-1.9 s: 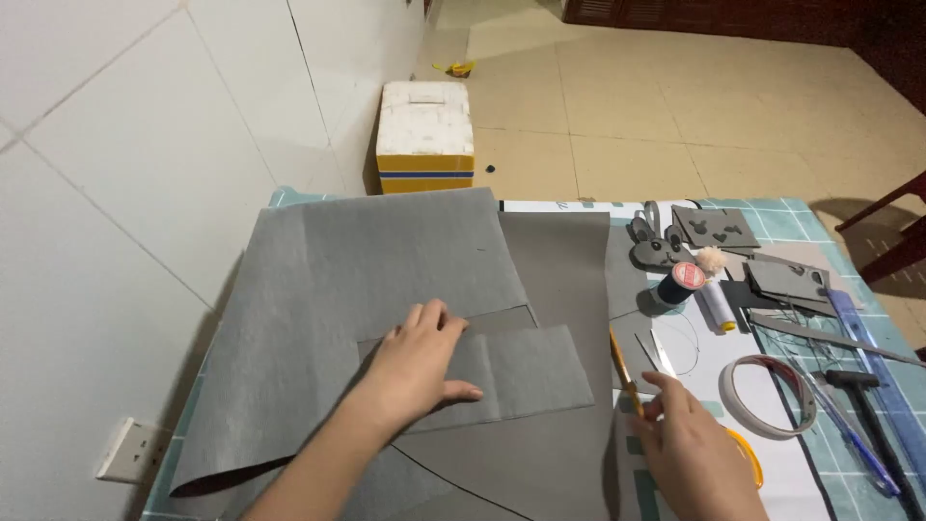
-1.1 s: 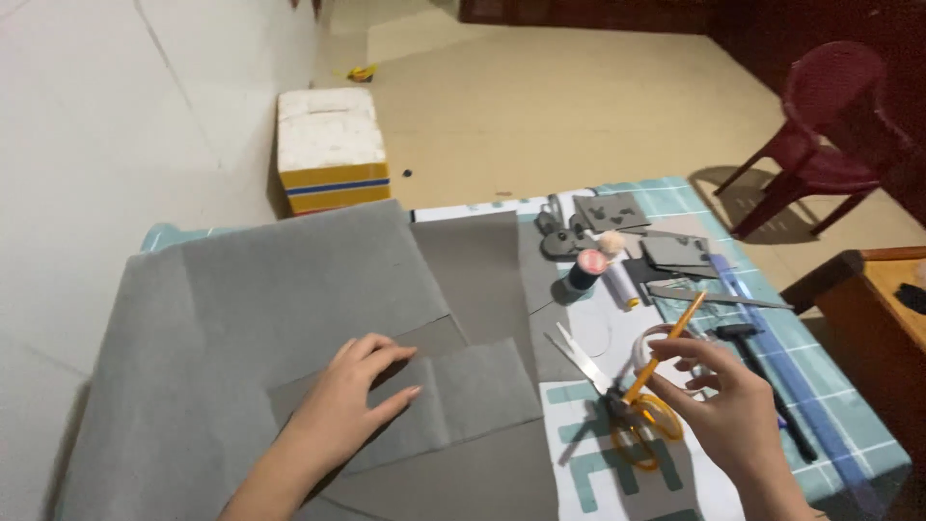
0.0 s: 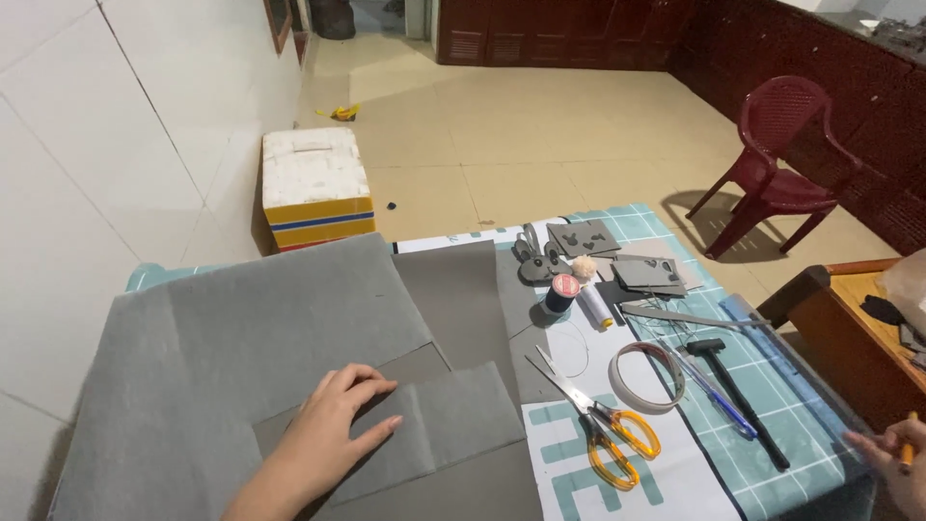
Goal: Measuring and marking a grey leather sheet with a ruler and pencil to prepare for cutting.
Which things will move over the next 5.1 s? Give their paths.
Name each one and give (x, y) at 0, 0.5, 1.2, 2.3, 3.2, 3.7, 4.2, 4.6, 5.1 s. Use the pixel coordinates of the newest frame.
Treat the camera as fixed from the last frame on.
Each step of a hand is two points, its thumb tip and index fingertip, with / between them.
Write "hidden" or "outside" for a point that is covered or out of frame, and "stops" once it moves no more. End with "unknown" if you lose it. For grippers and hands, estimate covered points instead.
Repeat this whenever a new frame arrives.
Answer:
yellow pencil: (909, 441) (760, 435) (469, 423) (507, 348) (508, 352) (525, 329) (515, 309) (485, 333) (482, 333)
blue transparent ruler: (799, 379) (704, 386) (370, 412) (385, 404) (390, 402) (389, 410) (394, 421) (392, 405) (389, 404)
left hand: (400, 418)/(397, 391) (406, 445)/(403, 387) (395, 397)/(369, 341) (425, 430)/(389, 354) stops

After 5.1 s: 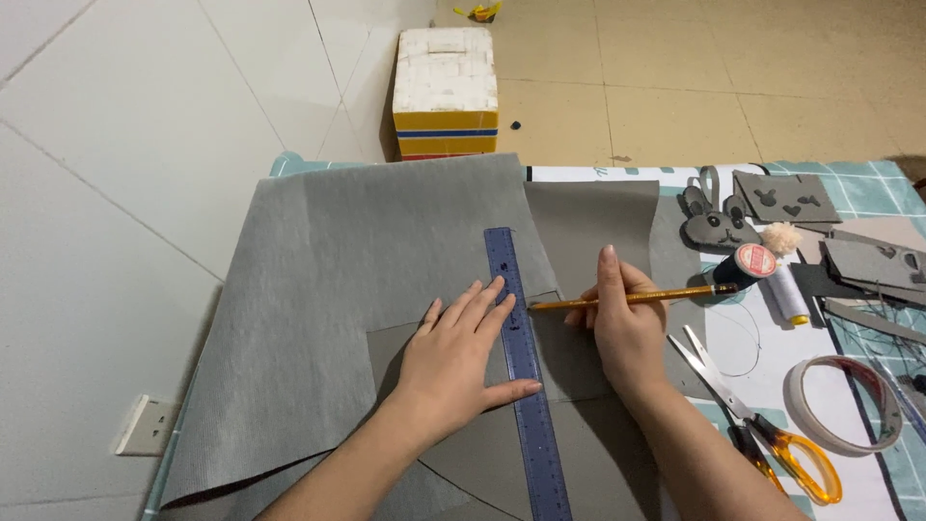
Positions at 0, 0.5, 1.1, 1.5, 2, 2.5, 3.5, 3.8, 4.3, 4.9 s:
yellow pencil: (632, 298) (632, 303) (636, 301) (633, 301) (636, 302) (636, 309) (640, 312) (678, 302) (701, 293) (662, 293)
blue transparent ruler: (525, 372) (526, 376) (526, 378) (527, 378) (526, 377) (526, 381) (526, 383) (499, 379) (550, 389) (556, 390)
left hand: (538, 388)/(510, 297) (536, 392)/(510, 305) (538, 393)/(509, 305) (539, 392)/(509, 305) (536, 392)/(508, 306) (534, 392)/(507, 306) (533, 394)/(507, 306) (511, 395)/(488, 303) (564, 405)/(532, 310) (574, 399)/(536, 308)
right hand: (604, 252)/(589, 306) (598, 255)/(577, 304) (609, 253)/(588, 304) (604, 254)/(579, 303) (594, 262)/(585, 315) (590, 263)/(580, 316) (609, 271)/(613, 312) (680, 256)/(659, 291) (720, 248)/(670, 273) (639, 246)/(617, 280)

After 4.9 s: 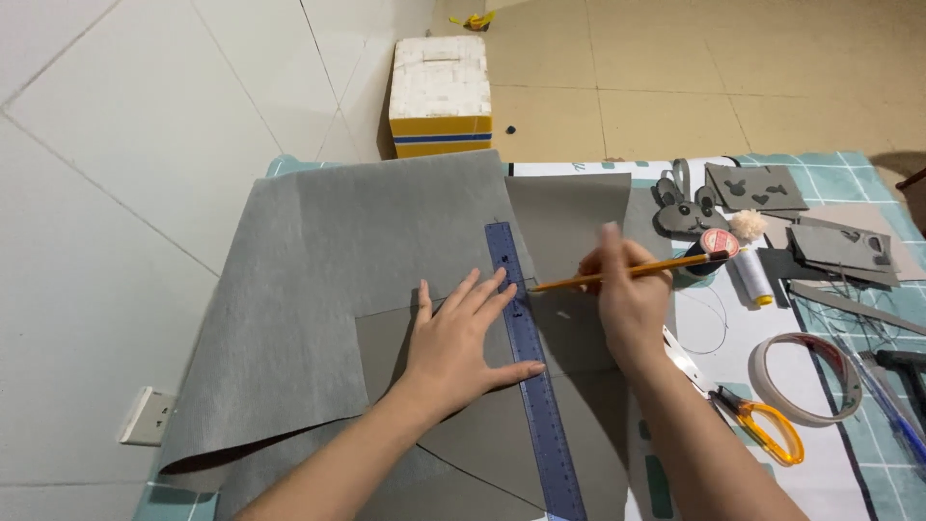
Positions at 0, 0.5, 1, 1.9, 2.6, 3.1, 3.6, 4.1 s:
yellow pencil: (629, 272) (639, 269) (628, 272) (628, 271) (599, 284) (632, 275) (728, 262) (788, 277)
blue transparent ruler: (531, 363) (531, 361) (532, 362) (533, 363) (534, 366) (514, 365) (442, 357) (412, 351)
left hand: (545, 370)/(514, 289) (546, 371)/(515, 290) (546, 370)/(513, 291) (544, 370)/(514, 291) (545, 370)/(514, 290) (525, 371)/(501, 290) (465, 338)/(442, 282) (438, 318)/(426, 280)
right hand: (607, 229)/(589, 262) (589, 231)/(579, 263) (579, 241)/(571, 280) (582, 243)/(572, 282) (562, 294)/(570, 321) (591, 258)/(605, 285) (745, 217)/(721, 245) (799, 227)/(767, 268)

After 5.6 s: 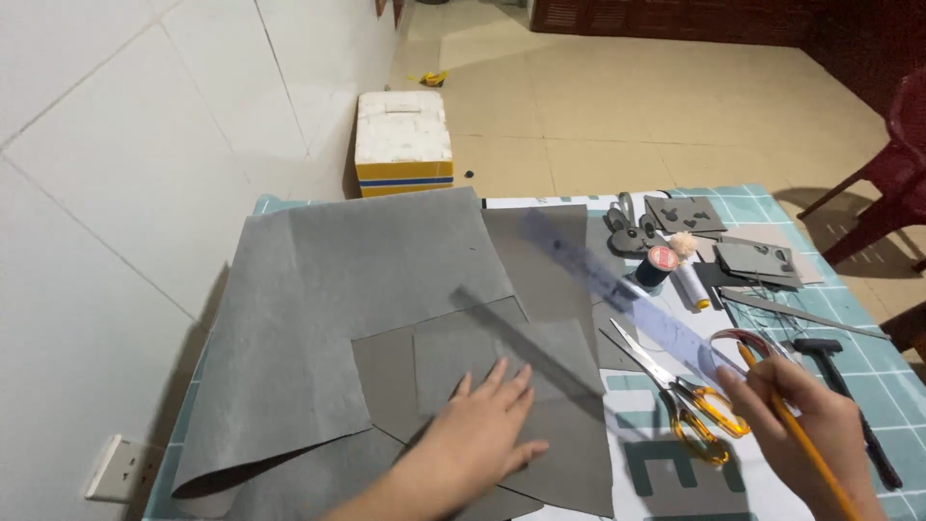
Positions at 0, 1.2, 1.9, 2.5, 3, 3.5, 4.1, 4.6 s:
yellow pencil: (794, 427) (743, 320) (707, 322) (686, 333) (683, 341) (684, 345) (678, 346) (682, 360)
blue transparent ruler: (644, 311) (586, 242) (562, 312) (553, 346) (547, 349) (553, 347) (553, 344) (552, 351)
small grey leather rectangle: (505, 368) (505, 390) (499, 369) (506, 370) stops
left hand: (544, 446)/(531, 387) (534, 424)/(531, 413) (544, 466)/(526, 411) (566, 484)/(539, 411) (556, 453)/(536, 374) (553, 448)/(539, 374) (553, 455)/(536, 372) (554, 458)/(537, 374)
right hand: (723, 376)/(758, 409) (665, 263)/(680, 296) (626, 298)/(656, 319) (612, 322)/(655, 324) (612, 335)/(656, 335) (622, 345)/(652, 333) (617, 345)/(644, 326) (634, 374)/(649, 338)

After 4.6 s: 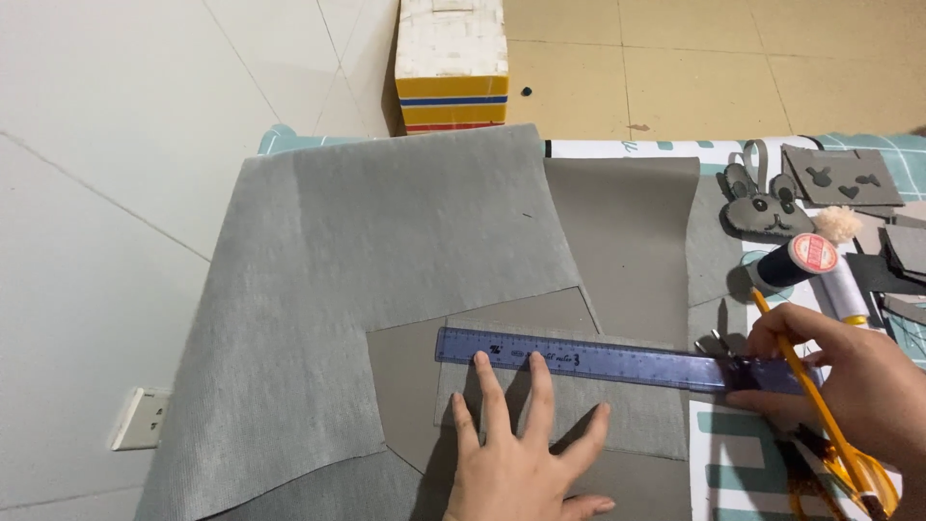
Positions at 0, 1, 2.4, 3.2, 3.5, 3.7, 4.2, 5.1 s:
yellow pencil: (816, 401) (813, 399) (810, 385) stops
left hand: (616, 511)/(606, 406) (619, 516)/(607, 404) (623, 507)/(607, 399) (594, 457)/(606, 389) (591, 459)/(606, 390) (589, 459)/(607, 390) (606, 479)/(607, 392) (626, 511)/(607, 401)
right hand: (736, 404)/(765, 359) (736, 409)/(765, 362) (741, 385)/(767, 347) (743, 384)/(760, 341) stops

